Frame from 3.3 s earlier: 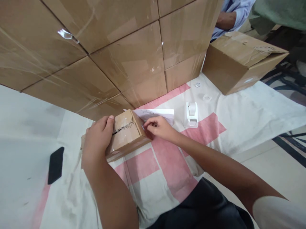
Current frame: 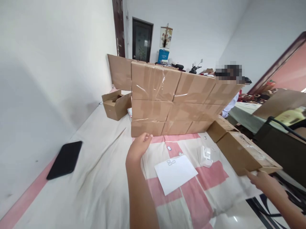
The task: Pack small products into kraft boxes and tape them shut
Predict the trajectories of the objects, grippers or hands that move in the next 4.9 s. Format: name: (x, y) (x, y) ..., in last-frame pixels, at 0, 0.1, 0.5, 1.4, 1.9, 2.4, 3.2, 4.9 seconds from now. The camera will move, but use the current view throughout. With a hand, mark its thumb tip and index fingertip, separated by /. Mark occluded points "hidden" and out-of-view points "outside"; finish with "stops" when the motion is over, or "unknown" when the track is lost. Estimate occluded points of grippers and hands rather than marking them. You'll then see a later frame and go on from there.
narrow kraft box with notched flaps: (117, 106) (117, 106) (117, 106) (118, 102) (106, 117) (85, 120) (74, 118) (192, 150)
purple tissue pack: hidden hidden hidden hidden (114, 102) (114, 102) (115, 100) (188, 179)
left hand: (151, 135)/(151, 139) (148, 136)/(148, 140) (138, 136)/(140, 140) (120, 115)/(104, 109) (117, 136)/(91, 131) (107, 135)/(76, 136) (101, 135)/(67, 139) (166, 183)/(155, 148)

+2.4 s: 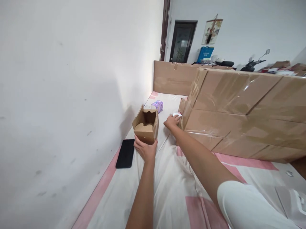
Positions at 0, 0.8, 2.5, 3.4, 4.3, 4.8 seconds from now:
narrow kraft box with notched flaps: (146, 125) (138, 122) outside (298, 227) outside outside
purple tissue pack: (157, 106) (159, 105) outside outside (290, 189) (274, 201)
left hand: (155, 139)/(134, 136) (150, 138)/(128, 138) outside/(224, 178) outside/(220, 176) outside/(224, 178) outside/(225, 181)
right hand: (165, 123)/(170, 117) (151, 109)/(152, 107) outside unknown

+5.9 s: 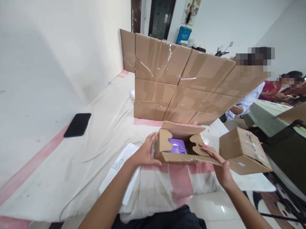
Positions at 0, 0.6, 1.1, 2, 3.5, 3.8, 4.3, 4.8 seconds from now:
narrow kraft box with notched flaps: (184, 145) (170, 145) (169, 144) (170, 143) (166, 141) stops
left hand: (162, 167)/(158, 133) (153, 150)/(147, 129) (154, 149)/(156, 139) (153, 150)/(155, 139) (155, 147)/(152, 134) (156, 148)/(153, 134) (156, 148)/(152, 134) (202, 171)/(211, 169)
right hand: (229, 162)/(203, 148) (190, 144)/(196, 130) (192, 143)/(187, 138) (123, 181)/(125, 164) (207, 152)/(205, 149) (208, 152)/(209, 146) (210, 152)/(207, 147) (213, 152)/(208, 149)

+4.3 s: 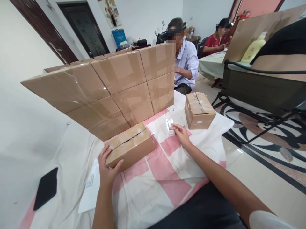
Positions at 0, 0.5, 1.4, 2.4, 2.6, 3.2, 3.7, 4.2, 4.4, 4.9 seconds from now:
left hand: (123, 158)/(111, 149) (166, 150)/(169, 145) (170, 129)/(170, 127) (170, 130)/(170, 129) (170, 129)/(171, 132) (171, 129)/(169, 130) (171, 129)/(167, 131) (170, 130)/(168, 132) (170, 130)/(167, 131) (169, 130)/(166, 130)
right hand: (173, 128)/(171, 125) (174, 127)/(171, 126) (174, 130)/(171, 127) (174, 135)/(175, 132) (174, 135)/(175, 133) (175, 136)/(175, 133) (175, 135)/(175, 134) (177, 134)/(177, 133) stops

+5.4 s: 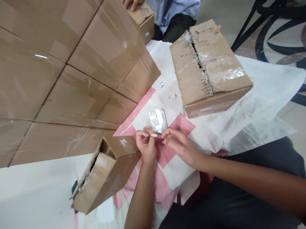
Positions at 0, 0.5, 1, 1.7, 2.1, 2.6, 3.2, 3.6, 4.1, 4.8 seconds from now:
left hand: (155, 132)/(147, 138) (155, 133)/(149, 139) (156, 135)/(150, 127) (156, 141)/(155, 129) (154, 142)/(158, 134) (154, 140)/(155, 138) (159, 144)/(153, 152) (151, 144)/(148, 148) (155, 139)/(150, 139) (158, 137)/(151, 130)
right hand: (164, 141)/(164, 140) (164, 141)/(164, 140) (164, 141)/(165, 141) (164, 142)/(164, 142) (164, 141)/(165, 138) (165, 140)/(165, 136) (165, 139)/(167, 132) (164, 138)/(165, 136) (163, 139)/(165, 139) (160, 140)/(165, 139)

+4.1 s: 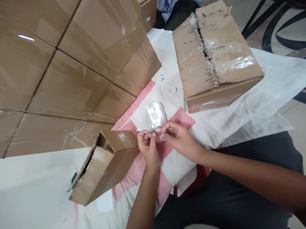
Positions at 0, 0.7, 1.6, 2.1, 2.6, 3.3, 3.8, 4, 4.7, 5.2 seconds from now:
left hand: (154, 133)/(149, 134) (157, 132)/(149, 124) (163, 135)/(152, 125) (160, 135)/(154, 125) (160, 133)/(156, 127) (162, 132)/(154, 126) (163, 133)/(154, 127) (161, 133)/(154, 127) (161, 133)/(155, 127) (158, 129)/(155, 127)
right hand: (162, 134)/(164, 134) (159, 134)/(164, 134) (162, 132)/(166, 132) (161, 138)/(162, 138) (161, 142)/(162, 141) (165, 138)/(166, 133) (161, 137)/(159, 140) (160, 136)/(157, 139) (158, 138)/(157, 141) (160, 140)/(167, 145)

